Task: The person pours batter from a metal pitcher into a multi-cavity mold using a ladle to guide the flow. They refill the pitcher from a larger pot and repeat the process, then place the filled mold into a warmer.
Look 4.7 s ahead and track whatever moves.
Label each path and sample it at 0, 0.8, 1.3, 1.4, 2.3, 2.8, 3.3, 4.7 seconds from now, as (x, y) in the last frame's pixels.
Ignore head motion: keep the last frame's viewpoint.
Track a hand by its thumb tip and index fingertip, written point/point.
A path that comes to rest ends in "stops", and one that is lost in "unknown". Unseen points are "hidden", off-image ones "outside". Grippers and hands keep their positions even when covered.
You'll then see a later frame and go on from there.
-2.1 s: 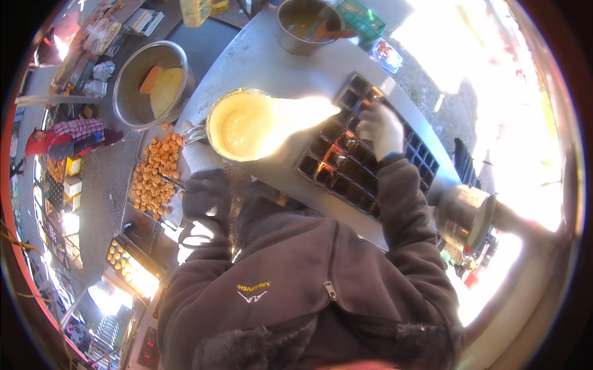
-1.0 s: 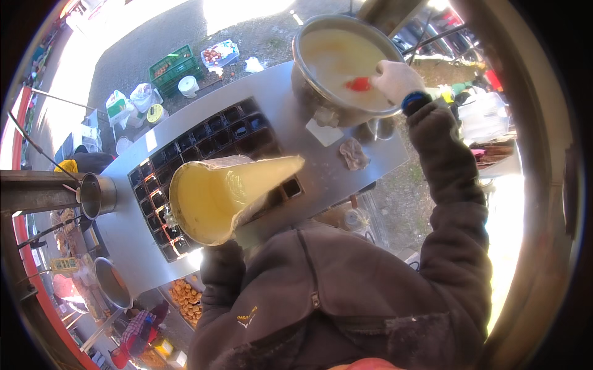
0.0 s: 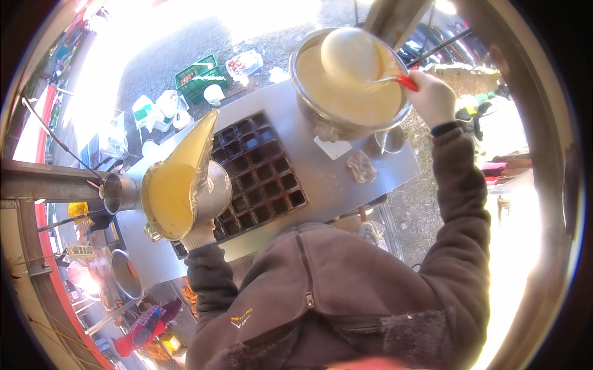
metal pitcher with long spout: (185, 192) (296, 31) (352, 58) (353, 59) (345, 56) (342, 61) (349, 65) (180, 161)
red plastic ladle: (361, 63) (464, 4) outside outside hidden hidden (440, 31) (333, 108)
left hand: (181, 212)/(187, 197) (244, 25)/(238, 37) (306, 46)/(293, 60) (307, 48)/(294, 62) (294, 50)/(286, 70) (293, 53)/(287, 73) (299, 64)/(290, 75) (150, 179)/(157, 172)
right hand: (408, 84)/(407, 77) (496, 55)/(480, 64) (492, 23)/(487, 26) (486, 19)/(479, 15) (495, 15)/(498, 9) (495, 23)/(498, 16) (469, 57)/(445, 54) (366, 136)/(366, 138)

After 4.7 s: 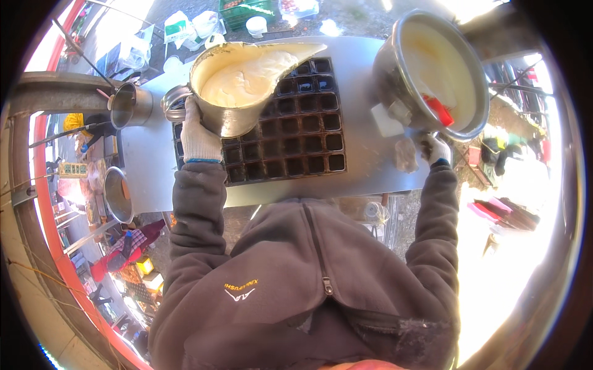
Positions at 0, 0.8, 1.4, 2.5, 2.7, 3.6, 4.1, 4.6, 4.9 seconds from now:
metal pitcher with long spout: (236, 88) (255, 74) (261, 63) (243, 62) (226, 63) (173, 80) (150, 96) (130, 109) (120, 114)
metal spoon: hidden (353, 121) (315, 68) (309, 70) (275, 64) (225, 73) (214, 80) (193, 85) (175, 91)
left hand: (192, 100)/(201, 93) (217, 64)/(211, 69) (226, 49)/(214, 56) (206, 50)/(193, 54) (188, 55)/(175, 60) (138, 81)/(130, 87) (119, 98)/(113, 105) (102, 114)/(98, 122) (93, 123)/(89, 131)
right hand: (428, 135)/(426, 137) (354, 145)/(354, 144) (324, 91)/(330, 92) (316, 88)/(320, 90) (290, 87)/(295, 88) (242, 92)/(247, 92) (229, 97)/(232, 98) (207, 100)/(211, 99) (189, 105)/(192, 99)

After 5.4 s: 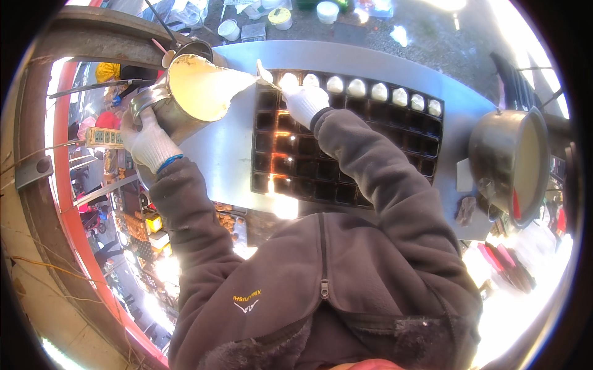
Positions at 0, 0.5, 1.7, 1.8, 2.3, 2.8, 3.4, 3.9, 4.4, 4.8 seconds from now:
metal pitcher with long spout: (185, 97) (187, 104) (289, 86) (302, 84) (352, 83) (401, 92) (470, 123) (497, 145) (501, 170) (487, 165)
metal spoon: (267, 77) (258, 93) (338, 104) (342, 109) (389, 118) (419, 129) (445, 134) (462, 148) (449, 160) (440, 155)
left hand: (146, 102)/(132, 109) (147, 113)/(127, 115) (243, 67)/(209, 52) (254, 66)/(222, 47) (316, 50)/(284, 22) (391, 32)/(375, 42) (486, 87)/(467, 79) (514, 118)/(511, 103) (518, 145)/(516, 141) (505, 134)/(509, 127)
right hand: (284, 93)/(286, 88) (280, 120)/(281, 120) (348, 138)/(351, 139) (354, 139)/(357, 141) (391, 143)/(393, 147) (418, 150)/(420, 154) (440, 160)/(441, 164) (454, 173)/(453, 176) (442, 186)/(441, 188) (432, 183)/(431, 185)

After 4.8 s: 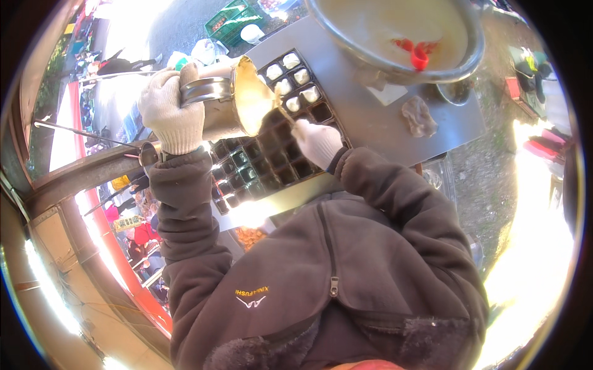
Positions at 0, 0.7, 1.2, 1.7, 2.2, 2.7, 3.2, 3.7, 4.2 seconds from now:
metal pitcher with long spout: (228, 98) (200, 130) (181, 149) (166, 162) (163, 167) (155, 177) (154, 183) (148, 191) (145, 194)
metal spoon: (281, 105) (254, 128) (231, 143) (227, 141) (219, 151) (202, 163) (205, 163) (195, 169) (188, 178)
left hand: (188, 76)/(185, 67) (164, 115)/(158, 114) (149, 137)/(144, 137) (136, 151)/(132, 153) (136, 160)/(133, 160) (129, 171)/(126, 172) (130, 178)/(128, 180) (125, 186)/(123, 189) (126, 187)/(125, 192)
right hand: (295, 133)/(301, 134) (269, 146)/(274, 147) (245, 159)/(251, 158) (242, 160)/(248, 159) (234, 165)/(240, 164) (215, 173)/(221, 173) (219, 173)/(225, 173) (206, 179)/(212, 177) (197, 187)/(203, 187)

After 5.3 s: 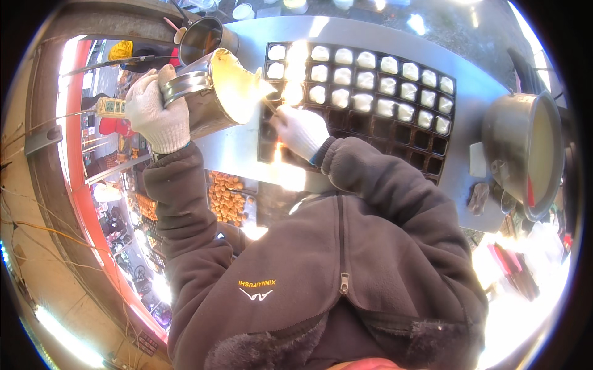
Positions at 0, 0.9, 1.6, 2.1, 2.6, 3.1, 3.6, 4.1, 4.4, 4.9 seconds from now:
metal pitcher with long spout: (213, 92) (201, 99) (189, 160) (184, 152) (278, 79) (328, 93) (300, 103) (340, 91) (423, 57) (553, 104)
red plastic ladle: (530, 191) (530, 191) (530, 191) (530, 191) (530, 191) (530, 186) (538, 175) (542, 159) hidden hidden
metal spoon: (266, 100) (260, 101) (225, 112) (382, 149) (505, 219) hidden hidden hidden hidden (507, 211)
left hand: (173, 68)/(167, 76) (166, 82)/(162, 86) (150, 190)/(153, 180) (162, 185)/(160, 169) (281, 102)/(294, 90) (318, 109)/(329, 100) (322, 123)/(311, 121) (349, 121)/(343, 105) (396, 71)/(396, 56) unknown
right hand: (273, 122)/(277, 119) (268, 123)/(273, 121) (245, 149)/(248, 151) (409, 196)/(402, 196) (504, 241)/(500, 240) (534, 189)/(536, 188) (535, 182)/(543, 169) (548, 192)/(548, 190) (548, 231)/(547, 219) unknown

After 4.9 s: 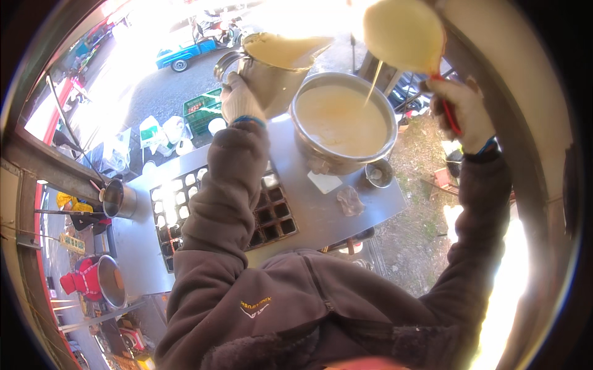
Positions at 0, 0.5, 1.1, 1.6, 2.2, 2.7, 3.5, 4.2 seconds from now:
metal pitcher with long spout: (272, 72) (341, 80) (334, 90) (336, 94) (335, 92) (335, 104) (207, 135) (221, 198)
red plastic ladle: (412, 42) (398, 12) outside outside (383, 39) (385, 78) (347, 145) (347, 145)
metal spoon: (374, 175) (374, 175) (374, 175) (374, 175) (374, 175) (374, 175) (374, 169) (371, 191)
left hand: (234, 74)/(236, 84) (299, 73)/(297, 83) (299, 84)/(286, 92) (302, 91)/(289, 97) (301, 88)/(289, 96) (298, 101)/(291, 109) (204, 158)/(191, 146) (191, 204)/(186, 196)
right hand: (433, 81)/(435, 104) (431, 34)/(434, 35) (443, 20)/(454, 14) (454, 22)/(463, 18) (402, 81)/(411, 82) (426, 73)/(394, 79) (376, 155)/(384, 164) (366, 209)/(363, 208)

